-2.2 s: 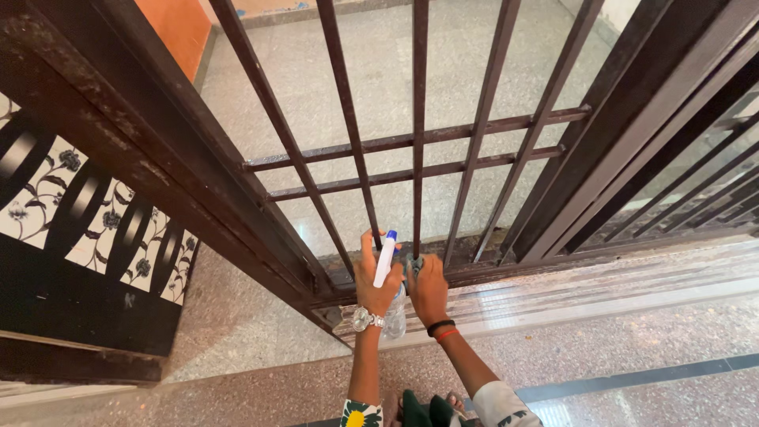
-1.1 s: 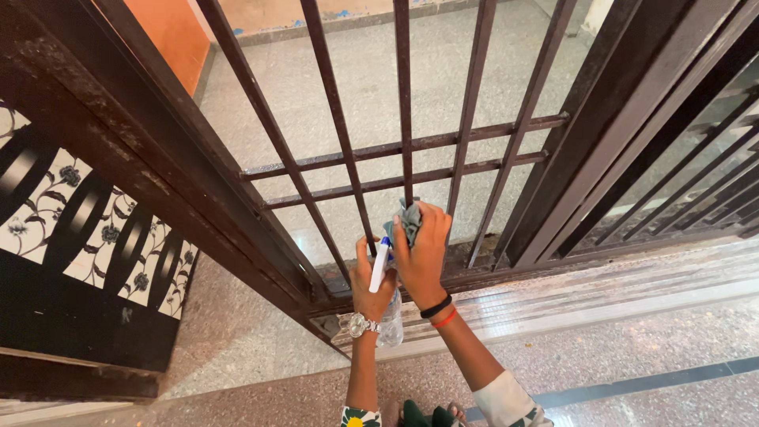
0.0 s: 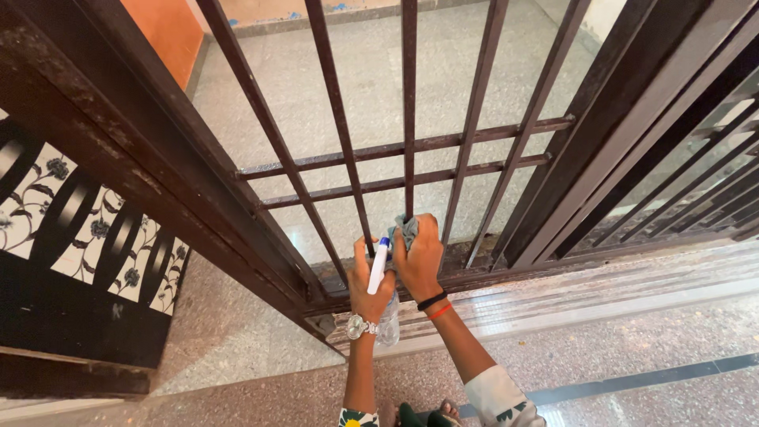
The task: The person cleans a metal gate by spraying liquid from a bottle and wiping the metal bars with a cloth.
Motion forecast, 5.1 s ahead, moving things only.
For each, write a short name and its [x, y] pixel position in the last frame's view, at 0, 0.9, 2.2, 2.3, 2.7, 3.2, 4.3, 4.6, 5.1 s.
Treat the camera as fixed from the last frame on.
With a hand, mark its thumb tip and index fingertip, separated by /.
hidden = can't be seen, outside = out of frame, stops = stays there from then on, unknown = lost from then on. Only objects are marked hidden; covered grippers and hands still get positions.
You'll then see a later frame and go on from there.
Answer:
grey-blue cloth: [404, 232] [408, 260] [451, 260] [462, 246] [449, 202] [446, 209] [437, 252] [434, 260] [433, 274]
right hand: [397, 230]/[406, 223] [402, 259]/[406, 251] [445, 251]/[456, 250] [460, 237]/[473, 231] [443, 190]/[459, 191] [443, 199]/[454, 196] [433, 246]/[439, 243] [431, 253]/[438, 252] [430, 269]/[441, 261]

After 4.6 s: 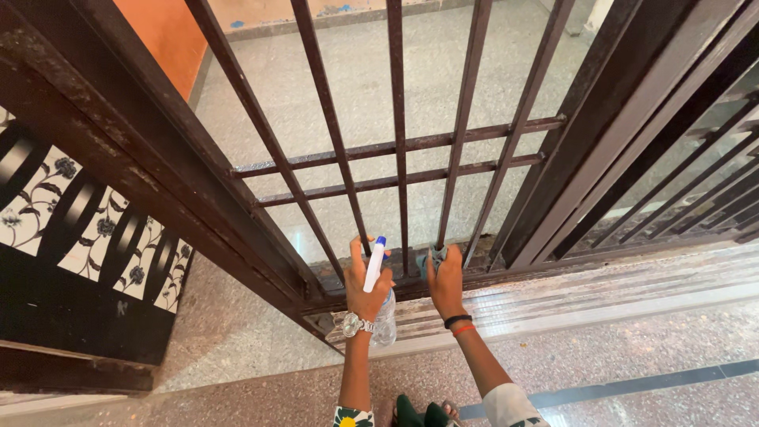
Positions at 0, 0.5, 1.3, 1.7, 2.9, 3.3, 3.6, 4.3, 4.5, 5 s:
grey-blue cloth: [432, 260] [431, 274] [446, 264] [437, 209] [431, 245] [432, 265] [434, 270] [431, 287] [439, 289] [439, 223]
right hand: [429, 253]/[436, 252] [428, 269]/[438, 261] [442, 255]/[455, 250] [429, 193]/[445, 194] [429, 235]/[440, 241] [428, 261]/[436, 254] [429, 269]/[436, 261] [440, 279]/[439, 266] [445, 282]/[445, 268] [446, 205]/[455, 199]

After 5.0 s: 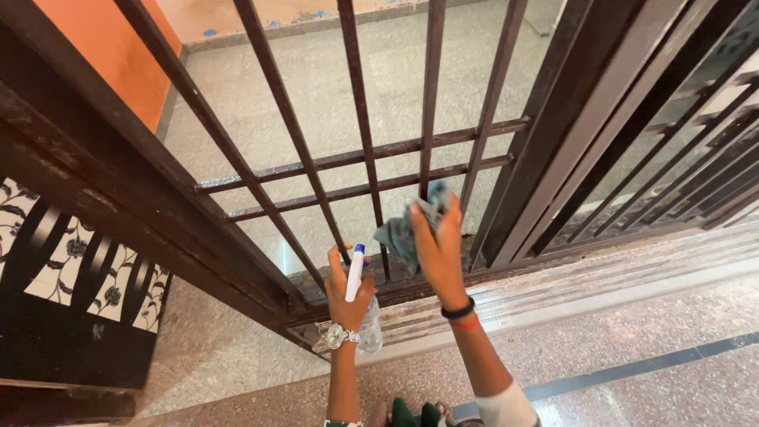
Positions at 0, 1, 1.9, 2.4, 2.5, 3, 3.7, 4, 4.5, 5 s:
grey-blue cloth: [410, 229] [406, 214] [405, 228] [406, 236] [406, 236] [405, 245] [409, 267] [409, 271] [406, 282] [411, 279]
right hand: [416, 211]/[425, 204] [404, 196]/[412, 195] [402, 211]/[412, 214] [405, 224]/[412, 227] [404, 224]/[412, 227] [404, 231]/[411, 235] [403, 253]/[408, 258] [404, 261]/[408, 259] [405, 282]/[413, 269] [412, 285]/[414, 273]

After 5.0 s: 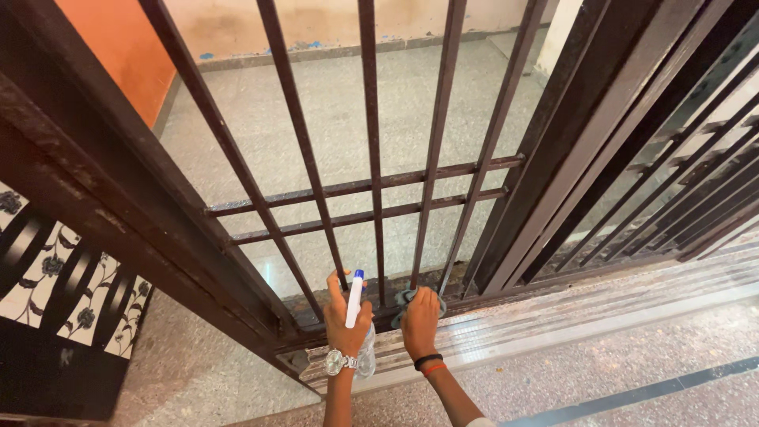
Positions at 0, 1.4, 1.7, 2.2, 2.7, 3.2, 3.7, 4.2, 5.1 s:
grey-blue cloth: [410, 302] [460, 239] [455, 229] [454, 234] [446, 244] [438, 261] [432, 282] [430, 290] [475, 246]
right hand: [411, 309]/[413, 297] [472, 227]/[502, 215] [456, 219]/[490, 204] [461, 217]/[478, 209] [453, 234]/[472, 224] [445, 253]/[465, 242] [438, 275]/[450, 265] [437, 284]/[446, 275] [487, 226]/[506, 209]

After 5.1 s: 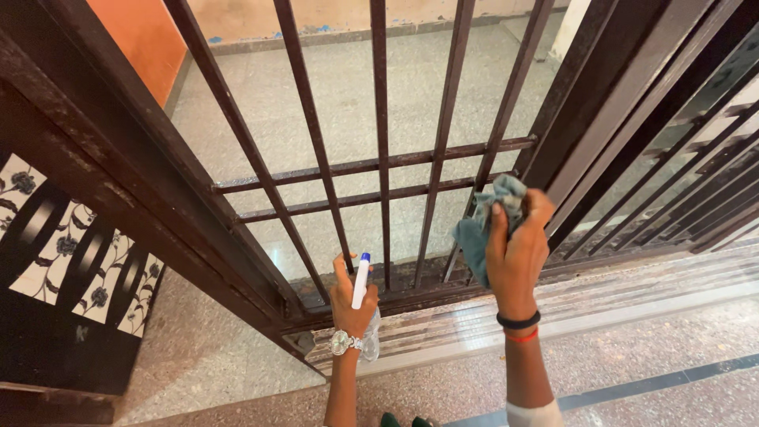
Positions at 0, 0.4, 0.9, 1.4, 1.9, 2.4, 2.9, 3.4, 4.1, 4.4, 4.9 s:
grey-blue cloth: [485, 225] [469, 212] [463, 245] [462, 266] [467, 259] [427, 225] [437, 257] [429, 230] [403, 250] [389, 238] [391, 228]
right hand: [498, 206]/[518, 189] [481, 185]/[494, 176] [476, 218]/[482, 214] [471, 237]/[477, 232] [478, 234]/[485, 223] [423, 216]/[431, 205] [437, 235]/[441, 227] [439, 207]/[446, 210] [411, 228]/[426, 201] [393, 217]/[399, 202] [400, 216]/[404, 201]

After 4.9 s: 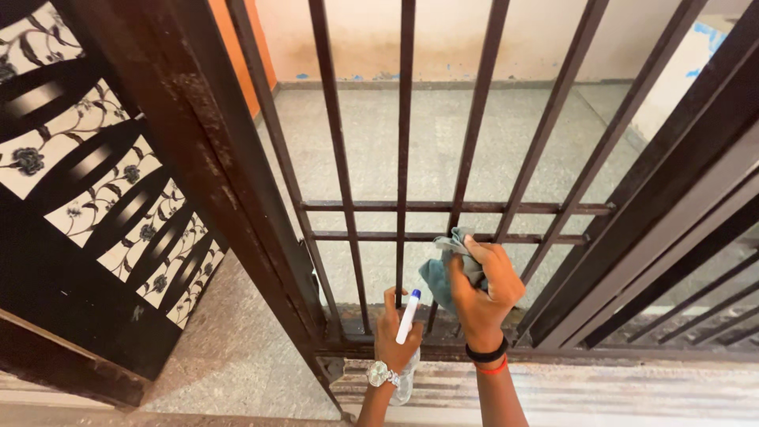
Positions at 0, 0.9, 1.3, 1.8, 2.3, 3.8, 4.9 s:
grey-blue cloth: [449, 267] [446, 280] [439, 291] [412, 286] [397, 294] [402, 267] [396, 252]
left hand: [414, 320]/[403, 291] [416, 319]/[406, 290] [417, 318]/[405, 291] [418, 318]/[407, 292] [416, 324]/[413, 307] [415, 320]/[398, 290] [420, 316]/[401, 290]
right hand: [459, 256]/[467, 242] [463, 259]/[468, 255] [452, 269]/[459, 266] [418, 270]/[423, 255] [402, 274]/[409, 267] [410, 242]/[415, 224] [398, 243]/[397, 220]

